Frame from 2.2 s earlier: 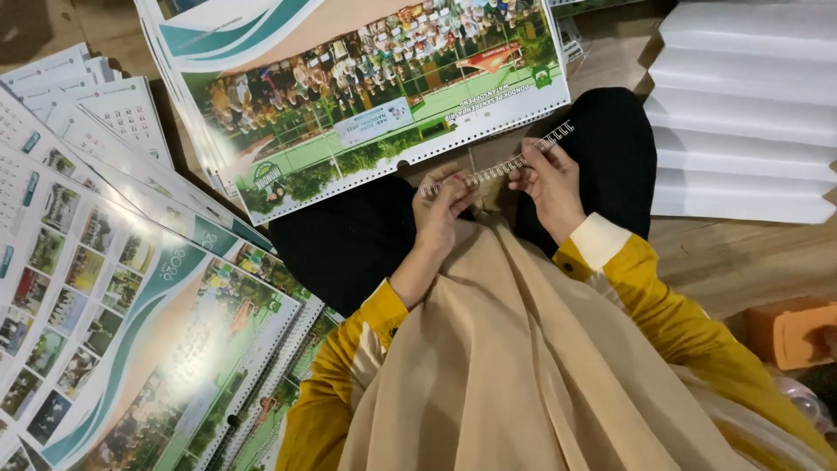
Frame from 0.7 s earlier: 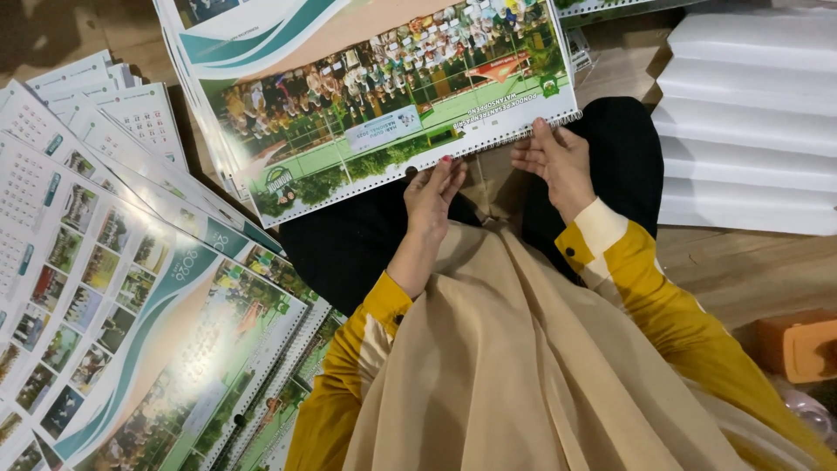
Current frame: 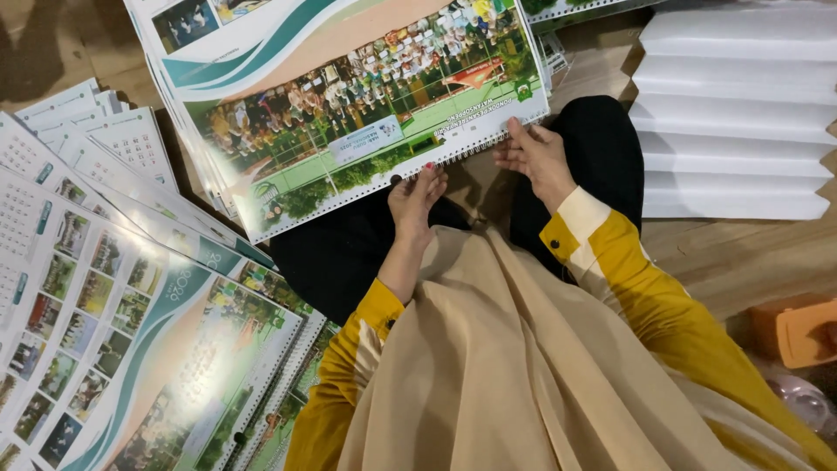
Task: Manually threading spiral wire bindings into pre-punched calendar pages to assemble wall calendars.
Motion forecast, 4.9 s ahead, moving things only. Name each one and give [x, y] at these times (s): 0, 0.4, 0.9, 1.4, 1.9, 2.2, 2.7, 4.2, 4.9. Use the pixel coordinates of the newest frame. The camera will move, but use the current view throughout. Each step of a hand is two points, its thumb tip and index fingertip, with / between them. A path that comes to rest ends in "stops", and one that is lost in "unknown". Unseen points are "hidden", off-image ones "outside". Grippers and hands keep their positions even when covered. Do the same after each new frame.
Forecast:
left hand: [432, 165]/[431, 176] [432, 164]/[430, 175] [430, 160]/[419, 175] [435, 169]/[428, 170] [427, 166]/[408, 178] [425, 160]/[412, 175] [321, 204]/[324, 207] [440, 158]/[436, 171] [443, 160]/[448, 168]
right hand: [511, 118]/[511, 135] [505, 120]/[505, 140] [511, 121]/[520, 136] [521, 115]/[530, 123] [518, 117]/[524, 128] [528, 113]/[529, 134] [537, 109]/[540, 117] [540, 108]/[551, 114] [536, 115]/[545, 117]

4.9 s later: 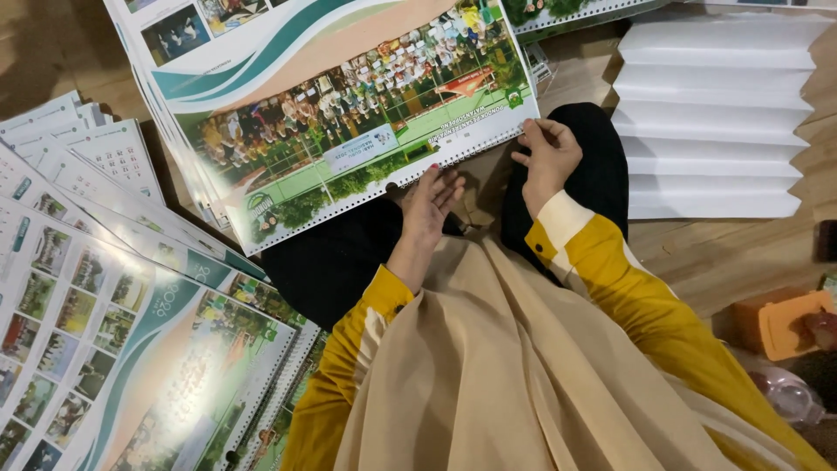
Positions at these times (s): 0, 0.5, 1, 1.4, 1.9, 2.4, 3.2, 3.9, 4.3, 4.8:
left hand: [437, 166]/[442, 174] [476, 147]/[481, 158] [482, 146]/[485, 152] [481, 146]/[486, 152] [484, 146]/[487, 151] [504, 143]/[507, 147] [501, 140]/[505, 146] [513, 130]/[513, 140] [527, 127]/[519, 144] [522, 133]/[517, 142]
right hand: [527, 121]/[535, 122] [534, 121]/[536, 127] [538, 125]/[545, 122] [537, 122]/[537, 118] [534, 120]/[533, 132] [543, 120]/[541, 125] [535, 123]/[533, 119] [541, 122]/[542, 123] [541, 132]/[541, 134] [538, 126]/[542, 124]

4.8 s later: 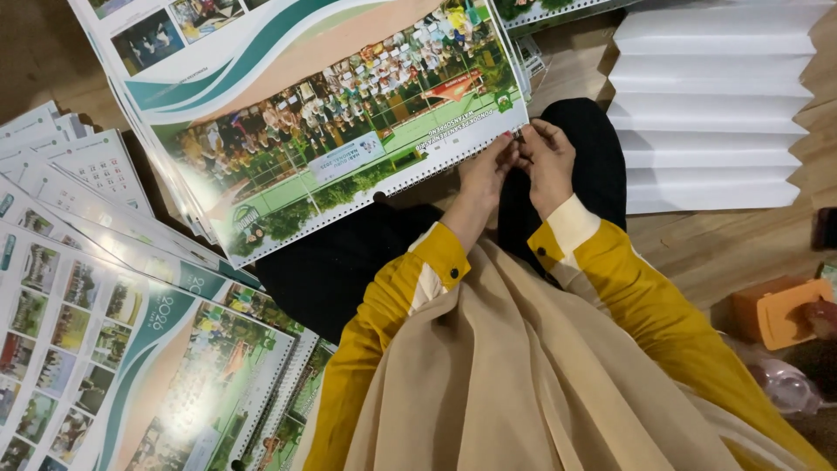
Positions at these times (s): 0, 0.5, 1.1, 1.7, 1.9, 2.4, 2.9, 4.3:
green and white wall calendar: [305, 97] [309, 97] [320, 102] [339, 63] [354, 65] [354, 65] [354, 65] [367, 92]
white spiral binding wire: [458, 161] [459, 162] [455, 162] [508, 98] [502, 105] stops
white spiral binding wire: hidden hidden hidden hidden hidden hidden [488, 182] [346, 212]
left hand: [510, 133]/[506, 142] [469, 160]/[466, 171] [389, 186]/[392, 197] [443, 143]/[450, 142] [457, 171]/[459, 165] [441, 194]/[447, 188] [468, 201]/[456, 178] [306, 229]/[313, 239]
right hand: [526, 126]/[531, 123] [523, 120]/[523, 121] [515, 119]/[518, 128] [659, 65]/[651, 64] [717, 136]/[704, 133] [684, 104]/[692, 76] [442, 190]/[434, 186] [382, 184]/[397, 192]

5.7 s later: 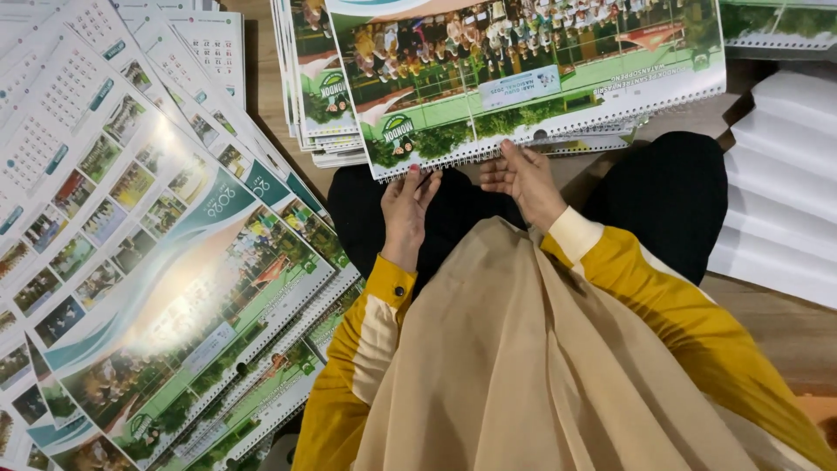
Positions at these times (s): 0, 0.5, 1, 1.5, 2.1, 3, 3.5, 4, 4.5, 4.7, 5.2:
green and white wall calendar: [521, 59] [521, 57] [523, 62] [522, 60] [433, 49] [159, 245] [201, 239] stops
green and white wall calendar: [320, 72] [320, 72] [320, 72] [320, 72] [320, 72] [470, 15] [467, 8] [466, 13] [451, 5] [460, 11] [451, 1]
white spiral binding wire: [638, 114] [639, 112] [638, 114] [635, 116] [482, 183] hidden hidden hidden hidden hidden hidden
white spiral binding wire: [451, 165] [452, 162] [454, 164] [458, 164] [322, 189] hidden hidden hidden hidden hidden hidden
left hand: [415, 164]/[416, 177] [418, 167]/[411, 172] [395, 173]/[395, 177] [400, 168]/[387, 181] [326, 180]/[313, 185] [125, 331]/[107, 345] [531, 83]/[557, 50] [549, 133]/[549, 99] [503, 36]/outside [530, 89]/[561, 72] [483, 7]/outside
right hand: [504, 140]/[503, 158] [504, 140]/[513, 150] [523, 133]/[526, 149] [605, 134]/[594, 141] [562, 169]/[567, 156] [664, 91]/[661, 79] [705, 77]/[698, 39] [678, 110]/[676, 98] [671, 116]/[665, 99] [670, 110]/[669, 100] [668, 109]/[670, 94]

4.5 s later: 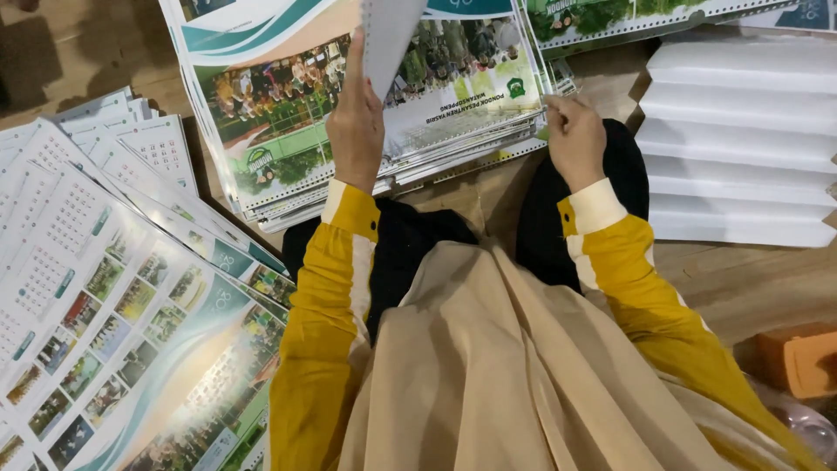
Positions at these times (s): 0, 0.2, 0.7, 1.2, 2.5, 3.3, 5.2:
green and white wall calendar: [340, 63] [351, 65] [339, 59] [341, 62] [347, 62] [332, 62] [348, 36]
left hand: [370, 84]/[358, 51] [422, 118]/[441, 98] [338, 67]/[337, 61] [399, 82]/[400, 72] [461, 125]/[469, 106] [404, 63]/[410, 63] [183, 70]/[85, 78]
right hand: [554, 111]/[545, 97] [548, 106]/[546, 98] [547, 106]/[545, 92] [535, 90]/[540, 85] [540, 89]/[544, 77] [546, 97]/[542, 88] unknown

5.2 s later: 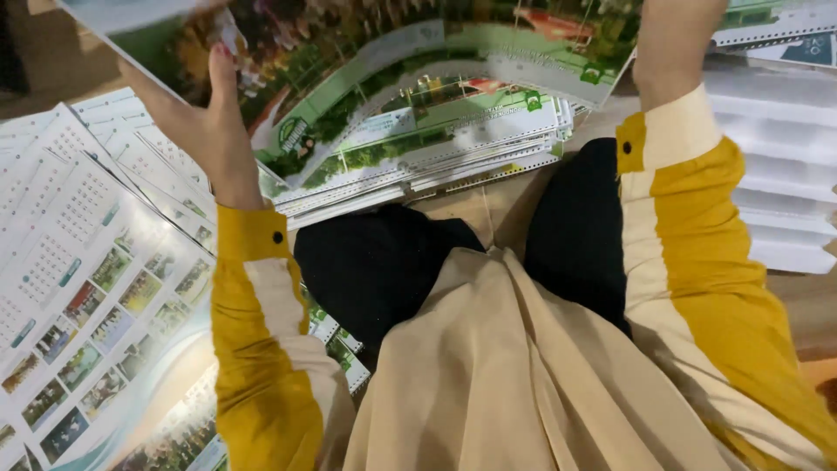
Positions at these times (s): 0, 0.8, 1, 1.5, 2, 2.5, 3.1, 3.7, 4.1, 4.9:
green and white wall calendar: [379, 39] [362, 86] [382, 108] [367, 96] [380, 109] stops
white spiral binding wire: hidden hidden hidden hidden [799, 219] [638, 146] [483, 199] [509, 173] [500, 170] [499, 166]
left hand: [222, 62]/[126, 63] [224, 145]/[161, 139] [266, 164]/[238, 146] [281, 163]/[244, 158] [282, 159]/[248, 143] [508, 210]/[505, 181] [449, 203]/[448, 207] [452, 197]/[451, 193] [451, 185]/[448, 187] [449, 176]/[448, 188]

